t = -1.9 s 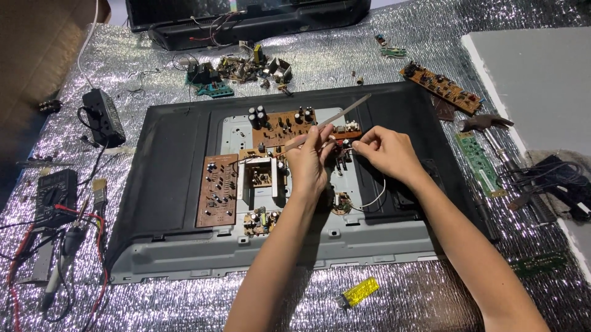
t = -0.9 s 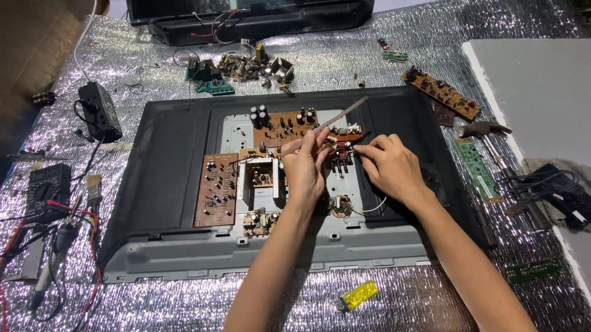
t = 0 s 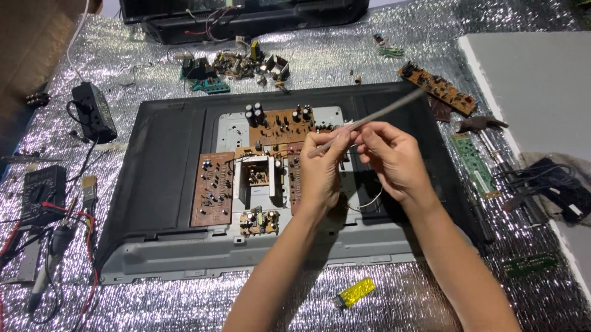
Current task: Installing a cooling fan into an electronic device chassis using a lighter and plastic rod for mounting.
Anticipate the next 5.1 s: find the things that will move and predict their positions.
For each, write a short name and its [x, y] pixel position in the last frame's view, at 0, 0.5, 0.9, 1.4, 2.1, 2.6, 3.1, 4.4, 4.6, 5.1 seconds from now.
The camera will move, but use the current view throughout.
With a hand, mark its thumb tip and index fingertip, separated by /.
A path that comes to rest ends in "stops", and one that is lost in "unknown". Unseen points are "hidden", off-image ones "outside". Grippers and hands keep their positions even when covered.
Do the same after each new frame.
translucent plastic glue stick: [366, 120] [371, 121] [361, 125] [362, 125] [380, 92] [314, 113] [311, 113] [279, 119] [267, 122] [261, 124]
left hand: [346, 129]/[334, 138] [338, 150]/[338, 137] [336, 156]/[338, 139] [335, 156]/[338, 139] [359, 156]/[359, 129] [323, 139]/[317, 123] [324, 123]/[301, 106] [293, 121]/[283, 116] [282, 121]/[272, 116] [276, 125]/[264, 120]
right hand: [364, 129]/[359, 127] [358, 128]/[363, 130] [355, 132]/[361, 131] [354, 133]/[358, 132] [350, 131]/[358, 116] [363, 154]/[366, 143] [367, 149]/[366, 149] [361, 151]/[361, 156] stops

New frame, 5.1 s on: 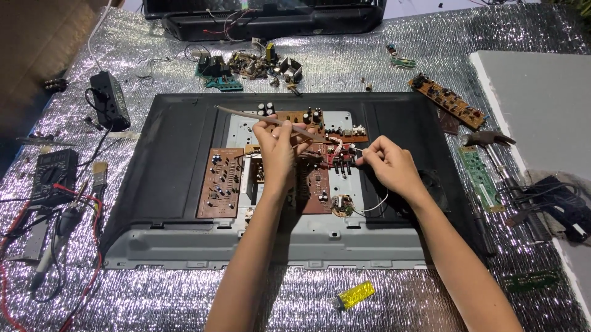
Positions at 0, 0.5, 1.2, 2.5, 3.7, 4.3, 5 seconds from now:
translucent plastic glue stick: [272, 121] [285, 121] [273, 130] [284, 165] [292, 157] [286, 154] [311, 206]
yellow lighter: [354, 296] [354, 296] [354, 296] [365, 223] [347, 203] [355, 207] [377, 210]
left hand: [286, 122]/[275, 117] [305, 123]/[291, 117] [290, 132]/[275, 128] [308, 168]/[287, 159] [314, 159]/[292, 146] [305, 168]/[292, 149] [300, 221]/[318, 201]
right hand: [365, 154]/[366, 160] [367, 151]/[371, 156] [366, 149]/[373, 143] [371, 195]/[353, 233] [353, 186]/[343, 209] [372, 180]/[347, 213] [379, 189]/[368, 215]

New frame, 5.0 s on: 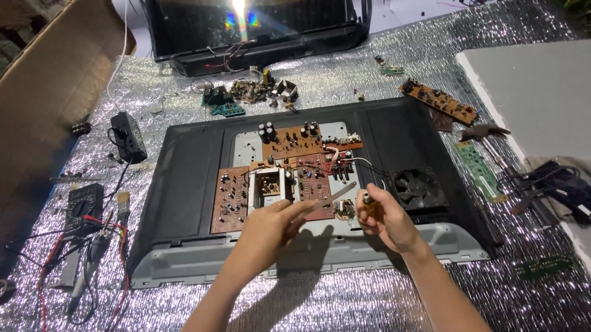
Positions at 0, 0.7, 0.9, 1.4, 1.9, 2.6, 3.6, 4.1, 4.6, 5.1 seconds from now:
translucent plastic glue stick: [309, 208] [311, 206] [311, 207] [310, 206] [310, 205] [301, 192] [319, 140] [322, 138] [316, 139] [304, 150]
yellow lighter: [370, 207] [364, 210] [364, 210] [363, 211] [363, 211] [372, 201] [417, 180] [408, 185] [349, 286] [346, 293]
thin white wire: [381, 181] [381, 181] [381, 181] [381, 181] [381, 181] [381, 181] [381, 181] [381, 181] [381, 181] [379, 197]
left hand: [301, 223]/[315, 203] [292, 222]/[311, 201] [295, 220]/[311, 200] [291, 212]/[309, 203] [291, 213]/[307, 203] [285, 198]/[308, 185] [301, 139]/[305, 140] [315, 134]/[307, 135] [313, 139]/[297, 142] [296, 154]/[293, 146]
right hand: [371, 186]/[364, 212] [366, 193]/[358, 215] [366, 193]/[355, 211] [366, 190]/[358, 219] [365, 190]/[357, 218] [382, 176]/[359, 205] [444, 164]/[405, 173] [431, 168]/[395, 175] [337, 306]/[334, 298] [363, 169]/[363, 151]

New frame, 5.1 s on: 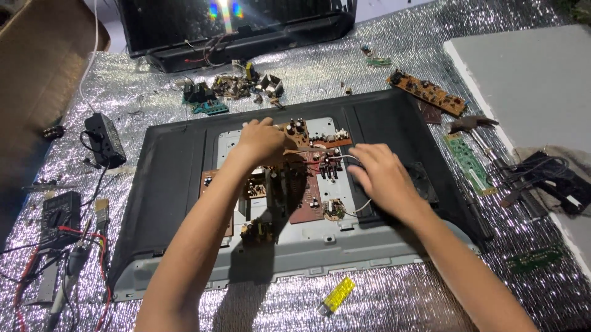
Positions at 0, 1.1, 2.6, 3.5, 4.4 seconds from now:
translucent plastic glue stick: [291, 151] [288, 149] [258, 114] [174, 275] outside
thin white wire: [368, 198] [375, 190] [375, 191] [371, 185] [371, 185]
left hand: [283, 155]/[280, 147] [285, 160]/[278, 153] [244, 140]/[249, 128] [197, 284]/[199, 279] [358, 322]/[355, 301]
right hand: [351, 170]/[351, 151] [350, 155]/[355, 158] [346, 154]/[353, 157] [357, 311]/[353, 295] outside

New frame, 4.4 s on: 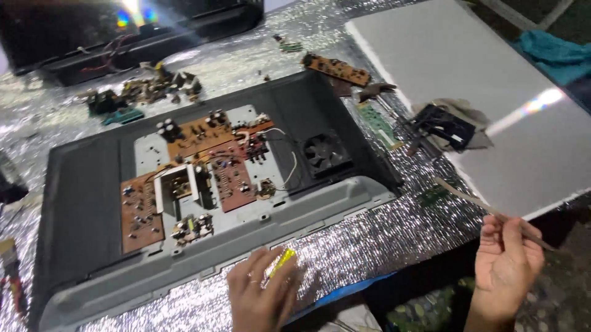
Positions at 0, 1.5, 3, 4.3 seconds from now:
translucent plastic glue stick: [496, 214] hidden [435, 197] hidden
yellow lighter: [282, 263] [274, 275] stops
left hand: [302, 280]/[295, 261] [221, 263]/[212, 251] [191, 274]/[174, 259] [178, 256]/[156, 237]
right hand: [517, 222]/[516, 222] [376, 184]/[374, 161] [343, 179]/[342, 140] [331, 206]/[333, 178]

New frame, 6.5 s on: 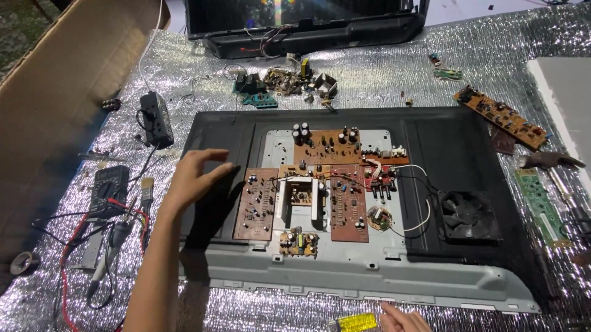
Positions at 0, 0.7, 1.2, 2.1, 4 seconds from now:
left hand: [231, 168]/[227, 155] [219, 180]/[208, 167] [209, 189]/[200, 174] [236, 316]/[239, 295] outside/[229, 328]
right hand: [387, 319]/[384, 307] [386, 318]/[385, 303] [384, 318]/[385, 300] outside outside/[451, 314]

